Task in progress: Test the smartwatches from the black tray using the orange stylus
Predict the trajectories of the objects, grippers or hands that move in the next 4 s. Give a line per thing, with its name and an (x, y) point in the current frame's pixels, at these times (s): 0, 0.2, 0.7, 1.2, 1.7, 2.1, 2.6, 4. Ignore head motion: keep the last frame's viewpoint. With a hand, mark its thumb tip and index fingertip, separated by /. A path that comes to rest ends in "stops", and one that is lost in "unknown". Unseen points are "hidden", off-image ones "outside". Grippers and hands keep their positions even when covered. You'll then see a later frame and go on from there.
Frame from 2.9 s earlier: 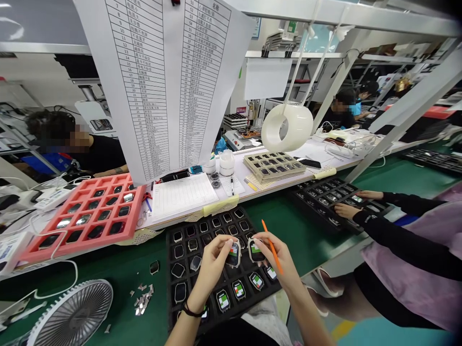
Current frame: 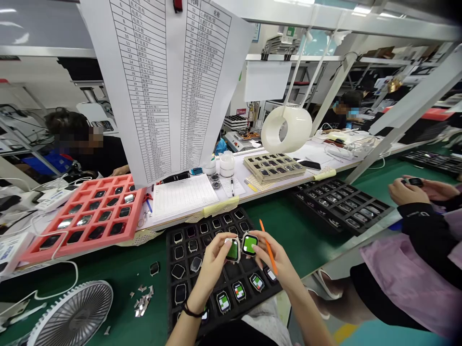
orange stylus: (269, 248) (270, 246) (265, 247) (266, 244) (259, 250) (262, 255) (260, 255) (290, 272)
silver smartwatch: (232, 250) (233, 253) (233, 251) (238, 249) (240, 251) (242, 259) (240, 261) (237, 253)
silver smartwatch: (250, 244) (253, 247) (251, 247) (250, 247) (246, 247) (249, 254) (248, 255) (243, 250)
left hand: (232, 239)/(237, 239) (236, 241)/(237, 242) (234, 240)/(236, 240) (245, 258)/(239, 238) (237, 256)/(247, 240) (239, 261)/(248, 244) (240, 262)/(249, 245) (240, 258)/(239, 237)
right hand: (254, 244)/(248, 237) (254, 241)/(250, 239) (246, 252)/(248, 239) (255, 239)/(247, 237) (246, 249)/(240, 236) (249, 255)/(239, 243) (244, 260)/(237, 240) (283, 254)/(260, 266)

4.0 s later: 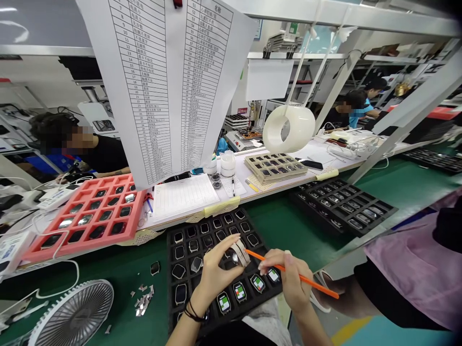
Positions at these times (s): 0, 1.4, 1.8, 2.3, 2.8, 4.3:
orange stylus: (292, 275) (278, 268) (276, 264) (228, 276) (230, 274) (208, 305)
silver smartwatch: (238, 255) (225, 259) (220, 275) (199, 283) (199, 288) (199, 288)
silver smartwatch: (244, 251) (232, 253) (225, 272) (222, 273) (221, 278) (219, 279)
left hand: (240, 260)/(240, 238) (229, 265)/(227, 247) (221, 280)/(223, 262) (201, 294)/(205, 276) (183, 300)/(188, 292) (190, 337)/(191, 315)
right hand: (284, 256)/(261, 268) (271, 251)/(252, 264) (265, 248)/(251, 259) (222, 277)/(219, 277) (223, 273)/(228, 279) (204, 302)/(195, 302)

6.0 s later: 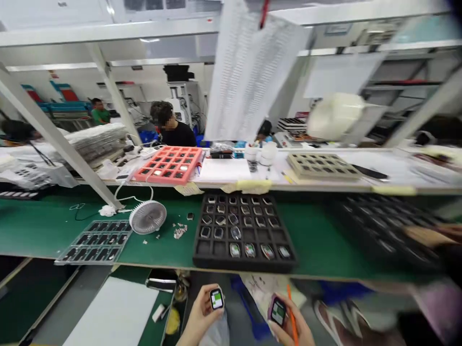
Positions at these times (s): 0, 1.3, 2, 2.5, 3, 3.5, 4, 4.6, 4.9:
orange stylus: (292, 313) hidden (286, 220) (278, 193) (299, 187) (296, 188) (289, 190) stops
silver smartwatch: (217, 299) outside (247, 206) (248, 189) (267, 182) (267, 182) (262, 185) stops
purple smartwatch: (278, 311) outside (265, 213) (263, 190) (287, 185) (284, 183) (278, 186) stops
left hand: (223, 310)/(219, 290) outside (251, 204)/(253, 199) (247, 183)/(251, 184) (271, 184)/(266, 177) (273, 184)/(267, 175) (267, 185)/(263, 180) (259, 181)/(263, 184) (266, 186)/(261, 180)
right hand: (282, 337)/(285, 315) outside (271, 213)/(266, 207) (266, 188)/(262, 188) (287, 191)/(283, 182) (284, 187)/(282, 181) (279, 188)/(276, 184) (279, 186)/(274, 187) (277, 191)/(274, 185)

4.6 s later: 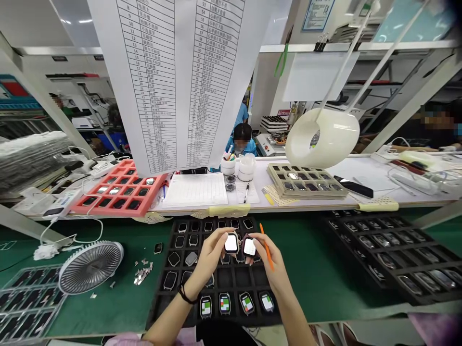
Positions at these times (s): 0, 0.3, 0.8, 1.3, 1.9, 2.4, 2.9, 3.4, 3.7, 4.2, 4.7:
left hand: (227, 233)/(235, 231) (235, 243)/(232, 225) (232, 237)/(235, 236) (237, 245)/(235, 233) (230, 238)/(232, 229) (230, 239)/(233, 228) (229, 236)/(232, 233) (235, 248)/(234, 234) (234, 241)/(232, 238) stops
right hand: (253, 240)/(248, 238) (250, 248)/(249, 234) (250, 243)/(246, 237) (255, 240)/(248, 239) (250, 245)/(245, 236) (249, 246)/(247, 236) (248, 243)/(245, 241) (243, 252)/(244, 237) (245, 245)/(245, 242) (243, 249)/(244, 238) (243, 249)/(242, 236)

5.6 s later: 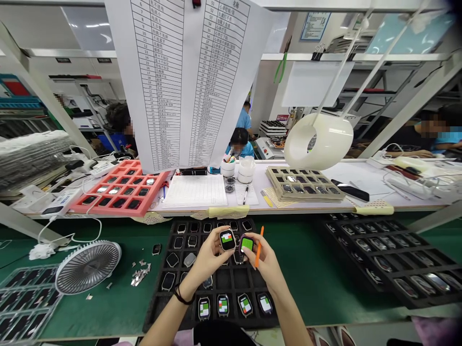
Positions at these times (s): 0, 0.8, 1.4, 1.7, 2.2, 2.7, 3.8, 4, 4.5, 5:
orange stylus: (259, 247) (262, 248) (257, 249) (259, 256) (260, 258) (263, 259) (290, 273) (289, 272) (286, 273) (283, 261)
silver smartwatch: (227, 240) (225, 237) (238, 252) (239, 254) (239, 256) (239, 256) (236, 250) stops
left hand: (235, 251)/(230, 229) (232, 246)/(228, 225) (238, 258)/(246, 242) (240, 260)/(245, 242) (234, 260)/(246, 243) (238, 258)/(249, 241) (233, 258)/(241, 236) stops
right hand: (244, 246)/(244, 236) (249, 243)/(246, 235) (244, 248)/(240, 235) (246, 251)/(236, 241) (247, 254)/(239, 240) (248, 252)/(240, 238) (286, 256)/(263, 266) (286, 255)/(263, 266) (281, 255)/(258, 265) (268, 250)/(255, 254)

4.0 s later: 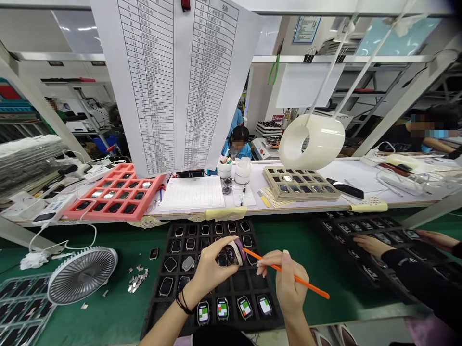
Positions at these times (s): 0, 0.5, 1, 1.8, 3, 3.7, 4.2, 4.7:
orange stylus: (286, 273) (283, 274) (280, 262) (265, 256) (267, 254) (269, 257) (268, 258) (262, 255)
purple smartwatch: (240, 250) (240, 248) (241, 249) (246, 247) (248, 249) (250, 252) (249, 253) (246, 250)
left hand: (230, 261)/(238, 239) (232, 261)/(239, 238) (234, 260)/(239, 239) (243, 263)/(239, 237) (229, 237)/(235, 241) (236, 255)/(235, 239) (235, 253)/(234, 238) (231, 248)/(231, 241)
right hand: (283, 256)/(260, 268) (278, 257)/(255, 267) (265, 251)/(252, 256) (248, 250)/(262, 263) (249, 249)/(265, 263) (249, 252)/(267, 266) (249, 253)/(266, 268) (245, 251)/(257, 264)

